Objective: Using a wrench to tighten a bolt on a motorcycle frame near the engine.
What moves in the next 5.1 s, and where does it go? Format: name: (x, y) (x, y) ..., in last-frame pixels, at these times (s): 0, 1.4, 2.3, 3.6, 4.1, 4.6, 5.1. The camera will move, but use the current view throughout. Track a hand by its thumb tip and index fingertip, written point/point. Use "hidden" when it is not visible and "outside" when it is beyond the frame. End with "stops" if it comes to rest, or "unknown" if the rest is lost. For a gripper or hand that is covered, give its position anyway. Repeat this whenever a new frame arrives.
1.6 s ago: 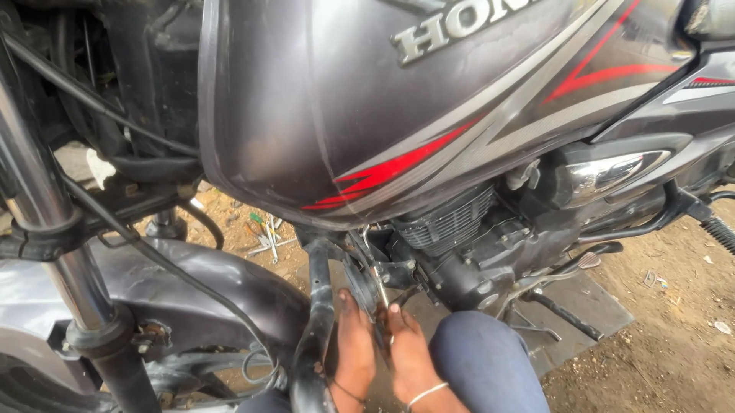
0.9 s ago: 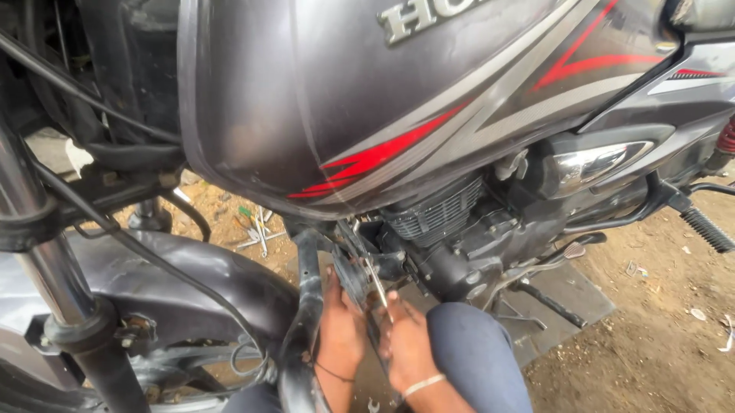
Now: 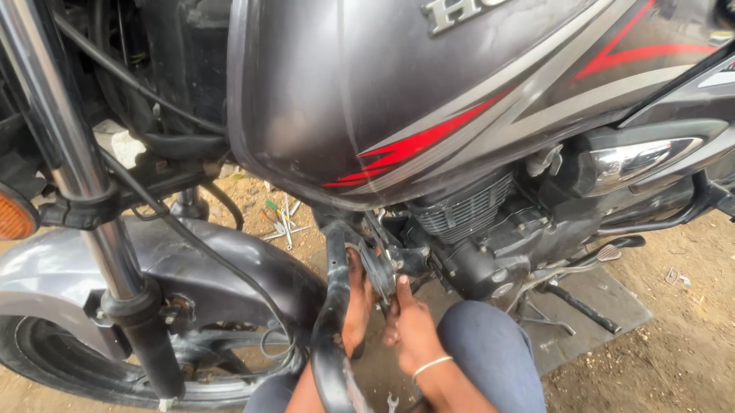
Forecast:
left hand: (347, 258)/(364, 245) (357, 248)/(385, 247) (353, 237)/(381, 235) (344, 241)/(371, 234) (342, 238)/(375, 235) (348, 230)/(379, 235) (352, 241)/(370, 227)
right hand: (405, 279)/(398, 308) (409, 270)/(397, 295) (396, 289)/(385, 303) (383, 288)/(378, 303) (389, 297)/(395, 300) (390, 294)/(388, 299) (392, 289)/(390, 290)

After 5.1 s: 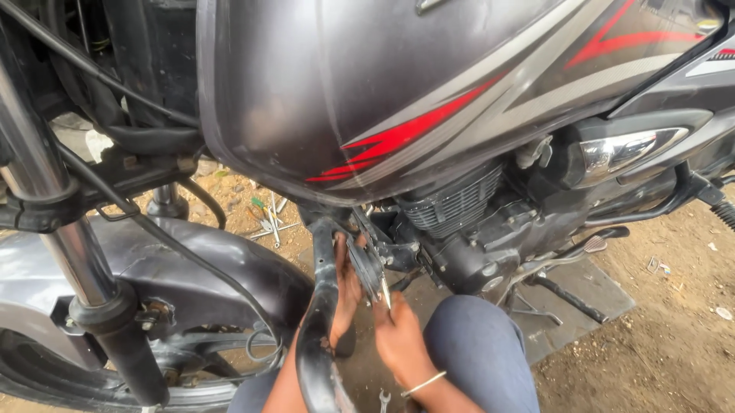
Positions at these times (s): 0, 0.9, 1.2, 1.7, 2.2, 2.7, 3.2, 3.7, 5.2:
silver wrench: (380, 270) (385, 274) (380, 275) (383, 274) (375, 274) (379, 267) (379, 269) (382, 269) (375, 287)
left hand: (336, 251)/(355, 234) (334, 261)/(345, 239) (338, 248)/(359, 239) (338, 241)/(369, 242) (335, 252)/(359, 242) (330, 278)/(358, 263) (336, 277)/(360, 263) (330, 250)/(352, 239) (335, 262)/(361, 246)
right hand: (381, 300)/(379, 301) (386, 307)/(381, 308) (376, 305)/(375, 311) (379, 308)/(374, 300) (373, 314)/(374, 285) (385, 302)/(388, 296) (382, 307)/(383, 306) (393, 307)/(396, 306) (365, 327)/(365, 327)

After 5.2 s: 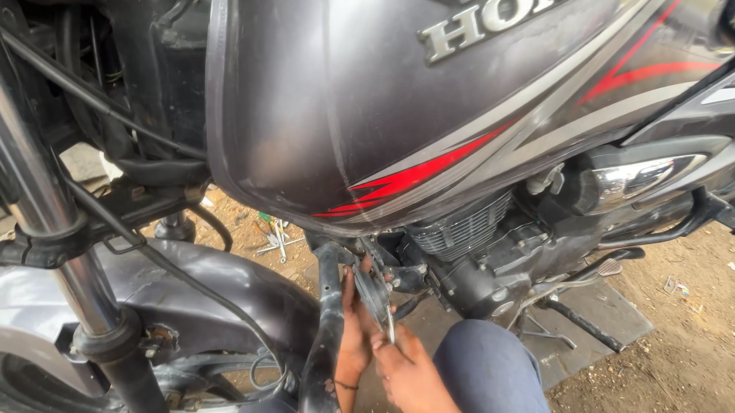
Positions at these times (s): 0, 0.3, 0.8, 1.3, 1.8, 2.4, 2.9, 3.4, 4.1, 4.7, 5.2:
silver wrench: (386, 303) (387, 299) (384, 300) (393, 287) (391, 293) (392, 303) (389, 298) (386, 299) (389, 284) (381, 301) (382, 309)
left hand: (346, 277)/(371, 260) (344, 272)/(371, 253) (340, 263)/(372, 263) (347, 276)/(378, 268) (352, 282)/(377, 267) (345, 271)/(377, 266) (351, 271)/(376, 262) (345, 272)/(368, 259) (344, 273)/(366, 263) stops
right hand: (376, 344)/(375, 344) (378, 340)/(379, 344) (382, 343)/(380, 347) (395, 329)/(390, 323) (390, 333)/(385, 329) (382, 334)/(373, 342) (380, 334)/(375, 339) (374, 335)/(375, 341) (394, 327)/(396, 323) (368, 336)/(368, 342) (371, 340)/(372, 351)

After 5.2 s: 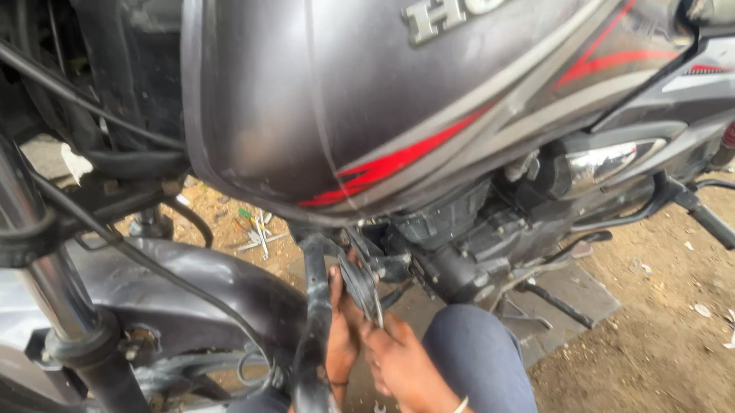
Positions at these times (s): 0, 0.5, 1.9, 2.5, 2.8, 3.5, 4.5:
left hand: (336, 266)/(358, 249) (336, 271)/(355, 257) (333, 281)/(347, 261) (341, 272)/(353, 262) (338, 274)/(352, 256) (341, 271)/(353, 258) (344, 275)/(354, 250)
right hand: (365, 327)/(367, 338) (373, 333)/(372, 342) (365, 328)/(364, 335) (372, 329)/(370, 334) (371, 329)/(370, 341) (384, 320)/(388, 315) (376, 327)/(376, 329)

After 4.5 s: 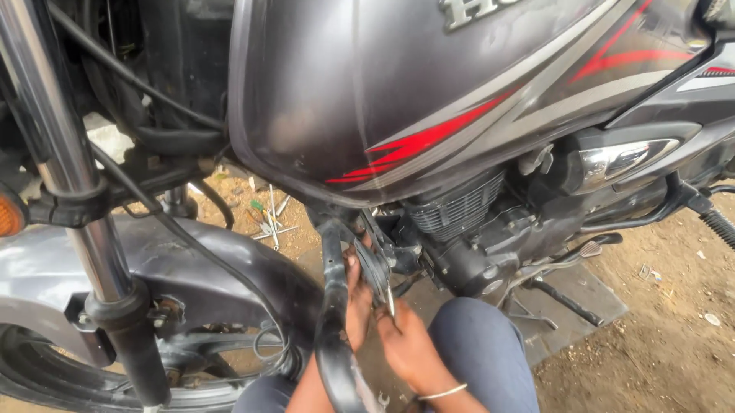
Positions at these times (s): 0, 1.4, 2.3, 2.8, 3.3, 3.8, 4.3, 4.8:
left hand: (354, 263)/(363, 242) (358, 265)/(366, 247) (355, 268)/(366, 254) (358, 265)/(368, 258) (355, 263)/(360, 241) (356, 265)/(363, 244) stops
right hand: (382, 315)/(382, 318) (386, 318)/(383, 323) (395, 313)/(393, 312) (397, 320)/(400, 320) (397, 319)/(390, 318) (394, 308)/(393, 311) (389, 312)/(386, 306) (380, 310)/(382, 321)

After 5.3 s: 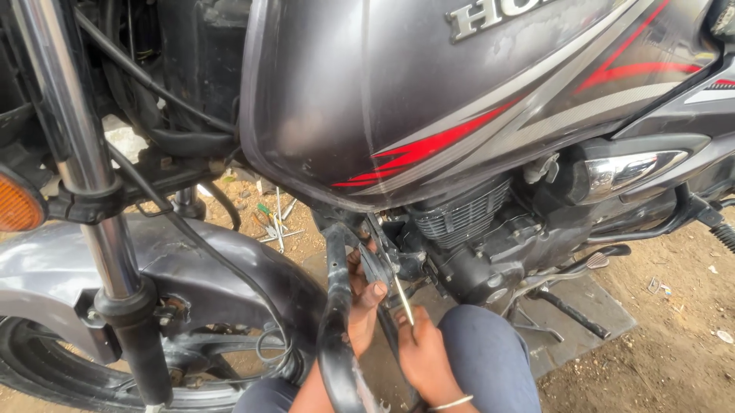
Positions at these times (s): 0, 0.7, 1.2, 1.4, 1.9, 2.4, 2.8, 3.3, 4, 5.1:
right hand: (407, 324)/(402, 318) (408, 317)/(411, 310) (400, 304)/(391, 313) (399, 304)/(391, 303) (408, 296)/(395, 308) (400, 298)/(397, 314) (412, 292)/(395, 300) (408, 304)/(397, 304) (412, 289)/(398, 313) (417, 288)/(403, 309)

